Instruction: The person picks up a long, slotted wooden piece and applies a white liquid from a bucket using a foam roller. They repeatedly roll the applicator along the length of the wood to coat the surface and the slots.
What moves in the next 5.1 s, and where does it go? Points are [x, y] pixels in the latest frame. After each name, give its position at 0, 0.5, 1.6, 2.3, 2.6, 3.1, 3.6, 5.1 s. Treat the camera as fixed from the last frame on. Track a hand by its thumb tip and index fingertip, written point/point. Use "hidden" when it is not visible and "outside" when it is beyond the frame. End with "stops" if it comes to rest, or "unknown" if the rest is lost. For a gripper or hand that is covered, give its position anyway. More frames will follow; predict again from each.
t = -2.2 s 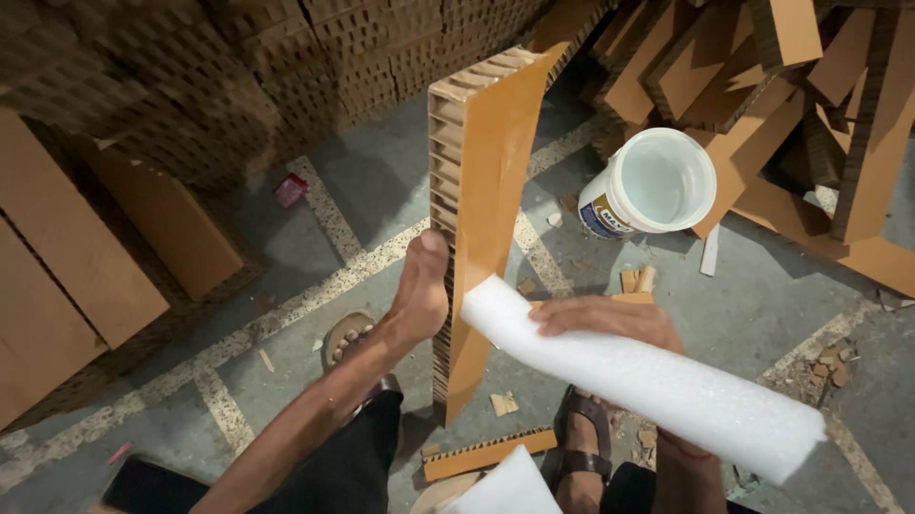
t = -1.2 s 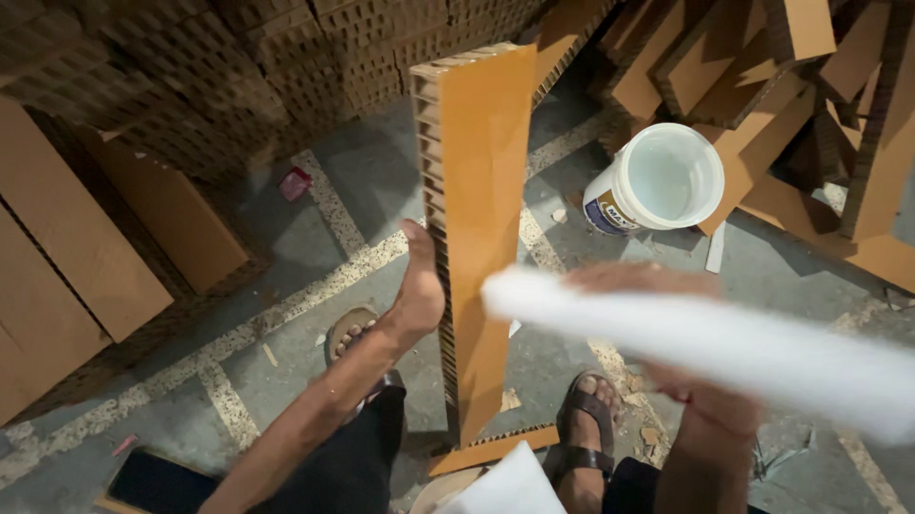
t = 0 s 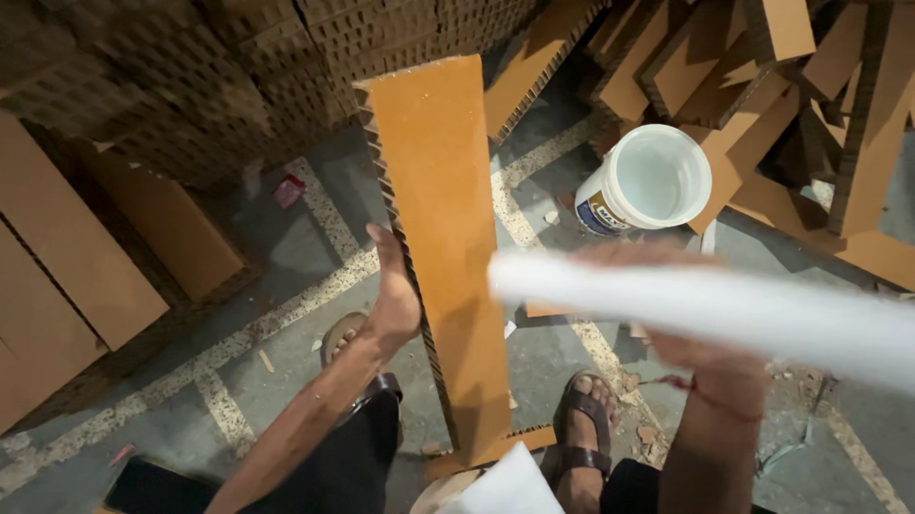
long orange honeycomb cardboard plank: [450, 257] [454, 276] [466, 284] [445, 248] [459, 253] [463, 264] [459, 237] [472, 269]
long white foam strip: [708, 310] [693, 274] [729, 198] [688, 316] [645, 312] [654, 290] [668, 336] [805, 175]
left hand: [373, 234]/[468, 231] [384, 244]/[470, 243] [396, 254]/[473, 249] [371, 217]/[459, 209] [386, 217]/[474, 210] [401, 217]/[484, 217] [379, 183]/[468, 194] [423, 303]/[494, 337]
right hand: [684, 320]/[614, 292] [633, 270]/[580, 225] [646, 203]/[672, 155] [585, 285]/[590, 257] [557, 305]/[532, 259] [560, 279]/[559, 234] [595, 344]/[567, 304] [790, 174]/[782, 181]

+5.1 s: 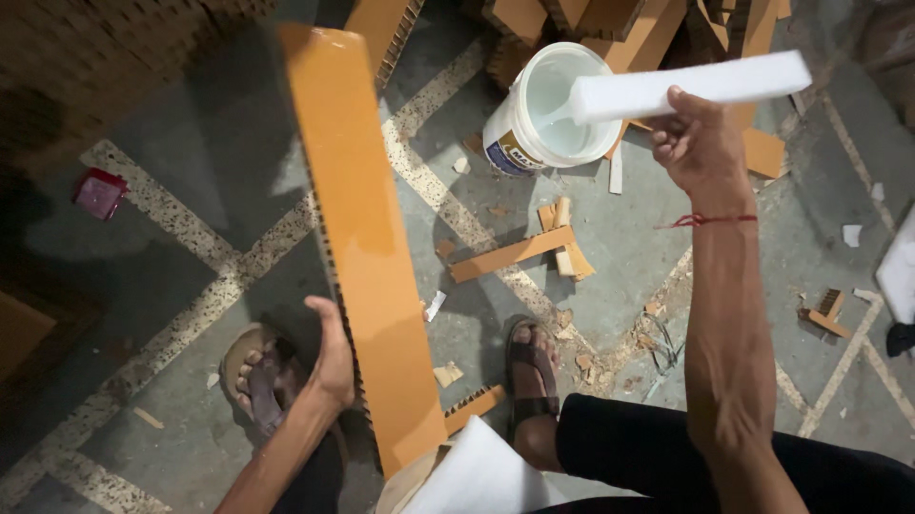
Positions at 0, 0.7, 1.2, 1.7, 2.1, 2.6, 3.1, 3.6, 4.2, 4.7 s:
long orange honeycomb cardboard plank: [365, 250] [376, 280] [369, 261] [363, 264] [360, 259] [360, 257] [348, 263] [325, 276] [358, 198] [340, 266]
long white foam strip: [689, 87] [501, 204] [439, 252] [417, 163] [451, 306] [407, 151] [470, 208] [568, 174] [748, 52] [576, 91]
left hand: [314, 303]/[406, 318] [317, 309]/[393, 299] [315, 297]/[390, 290] [329, 298]/[385, 305] [324, 298]/[379, 290] [325, 295]/[378, 292] [311, 291]/[370, 285] [235, 308]/[340, 287] [305, 239]/[371, 208] [326, 314]/[357, 282]
right hand: [676, 89]/[669, 95] [484, 236]/[475, 211] [400, 244]/[397, 231] [380, 227]/[373, 204] [423, 350]/[400, 326] [367, 214]/[365, 192] [425, 270]/[411, 248] [440, 230]/[436, 187] [644, 93]/[667, 58] [557, 129]/[571, 108]

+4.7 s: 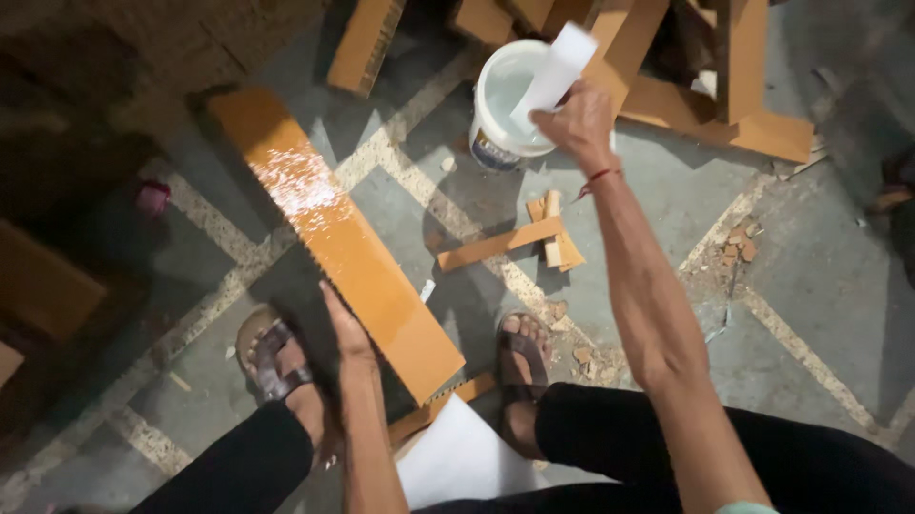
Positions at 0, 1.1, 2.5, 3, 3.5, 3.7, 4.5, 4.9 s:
long orange honeycomb cardboard plank: [339, 240] [376, 223] [356, 229] [356, 230] [353, 231] [358, 224] [359, 230] [365, 233]
long white foam strip: [553, 77] [458, 224] [447, 261] [381, 133] [450, 212] [411, 159] [395, 141] [450, 303]
left hand: [324, 282]/[355, 256] [349, 261]/[395, 244] [333, 251]/[362, 235] [331, 249]/[359, 240] [327, 247]/[357, 236] [329, 244]/[357, 230] [335, 252]/[368, 238] [336, 248]/[375, 235]
right hand: [538, 113]/[551, 93] [421, 257]/[418, 239] [424, 304]/[401, 289] [358, 191]/[355, 179] [417, 273]/[399, 256] [368, 204]/[368, 184] [368, 194]/[364, 184] [416, 344]/[407, 335]

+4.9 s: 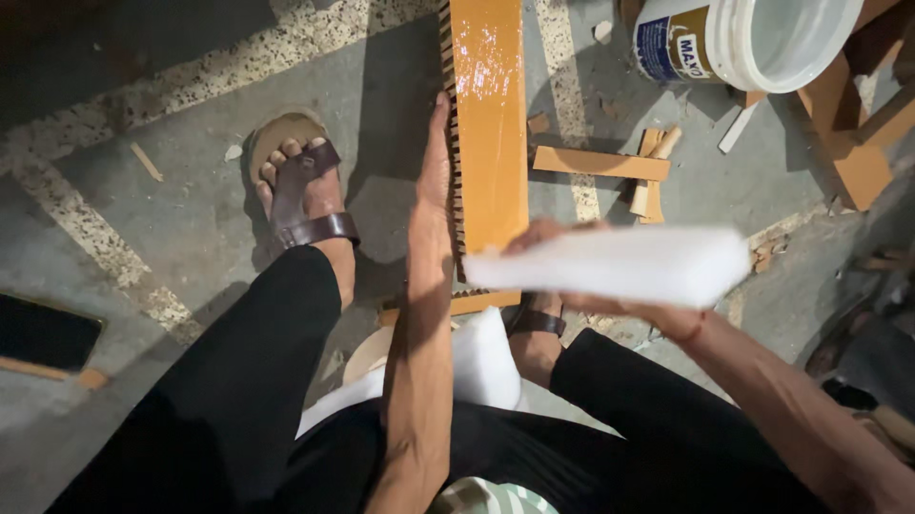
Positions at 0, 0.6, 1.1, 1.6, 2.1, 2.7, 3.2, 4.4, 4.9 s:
long orange honeycomb cardboard plank: [489, 100] [491, 112] [495, 109] [498, 103] [490, 102] [491, 32] [485, 39] [463, 59] [467, 64]
long white foam strip: [608, 266] [637, 224] [635, 255] [701, 216] [647, 274] [898, 6] outside outside outside
left hand: [443, 99]/[499, 108] [445, 101]/[496, 105] [453, 100]/[497, 110] [457, 95]/[496, 107] [440, 110]/[497, 108] [430, 97]/[516, 102] [434, 100]/[503, 103] [400, 94]/[471, 93] [410, 92]/[474, 90]
right hand: [541, 291]/[520, 269] [540, 228]/[529, 209] [545, 333]/[524, 314] [568, 239]/[559, 213] [607, 314]/[575, 288] [807, 32]/[835, 18] [903, 33]/[882, 46] outside [519, 46]/[513, 19]

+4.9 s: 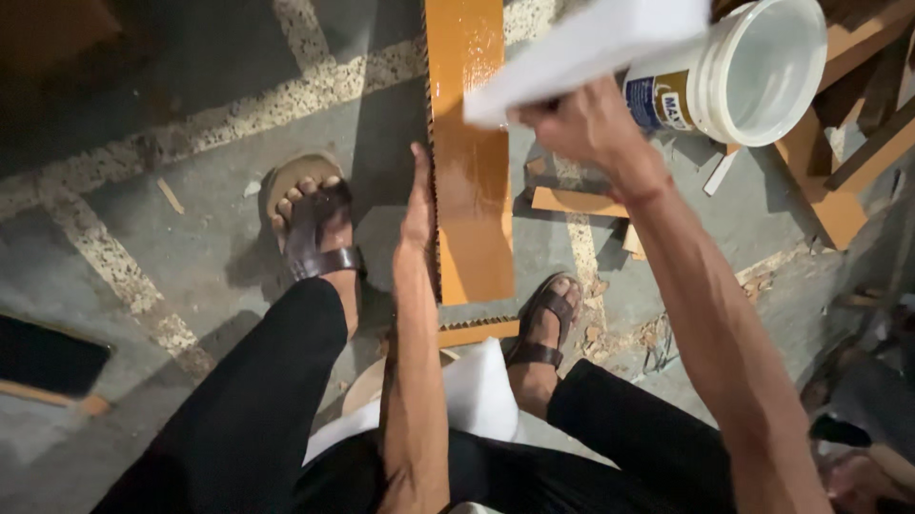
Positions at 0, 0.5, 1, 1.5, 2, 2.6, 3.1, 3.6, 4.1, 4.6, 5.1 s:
long orange honeycomb cardboard plank: [467, 121] [467, 132] [473, 138] [475, 130] [482, 129] [478, 126] [477, 125] [479, 129] [479, 129] [473, 114] [468, 146]
long white foam strip: [586, 50] [666, 253] [652, 141] [617, 161] [639, 280] [661, 280] [637, 203] [616, 307] [607, 147] [714, 78] outside
left hand: [415, 146]/[474, 144] [425, 151]/[473, 146] [428, 152]/[473, 142] [432, 152]/[473, 141] [434, 142]/[476, 130] [430, 136]/[478, 126] [435, 134]/[477, 126] [440, 136]/[484, 134] [444, 158]/[486, 151] [438, 177]/[479, 175] [428, 201]/[452, 200]
right hand: [515, 109]/[509, 85] [553, 281]/[542, 255] [569, 220]/[562, 193] [547, 181]/[551, 152] [572, 302]/[553, 286] [570, 287]/[555, 272] [549, 197]/[549, 176] [554, 335]/[519, 299] [534, 167]/[528, 151] [598, 101]/[599, 85] outside

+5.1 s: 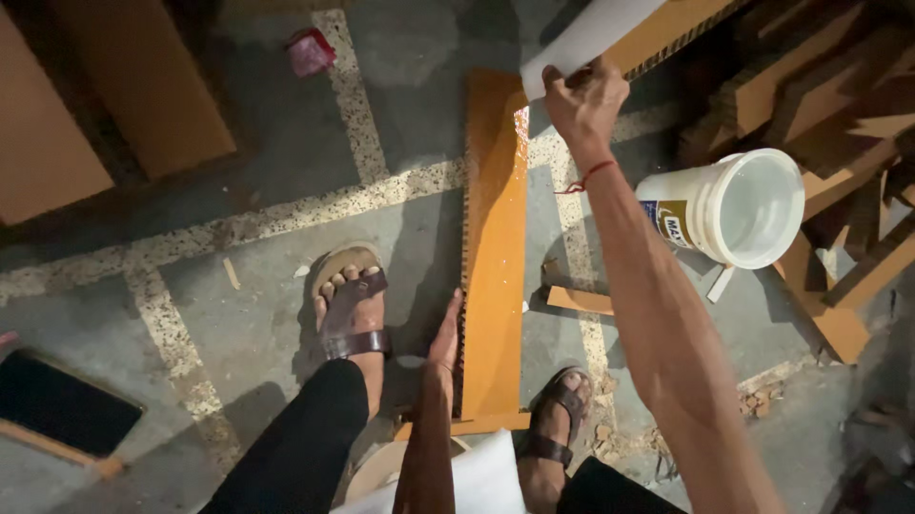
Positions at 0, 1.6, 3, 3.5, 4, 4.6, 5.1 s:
long orange honeycomb cardboard plank: [495, 246] [509, 222] [498, 233] [494, 232] [498, 235] [516, 167] [516, 167]
long white foam strip: [600, 31] [570, 225] [616, 379] [622, 198] [630, 371] [892, 439] [914, 405]
left hand: [457, 293]/[477, 292] [470, 275]/[497, 287] [460, 238]/[499, 237] [449, 240]/[489, 234] [452, 242]/[493, 235] [463, 217]/[456, 224] [598, 79]/[578, 102]
right hand: [556, 81]/[567, 68] [528, 254]/[518, 233] [568, 395]/[543, 379] [554, 234]/[549, 218] [584, 411]/[562, 389] [789, 445]/[773, 407] [799, 405]/[789, 378]

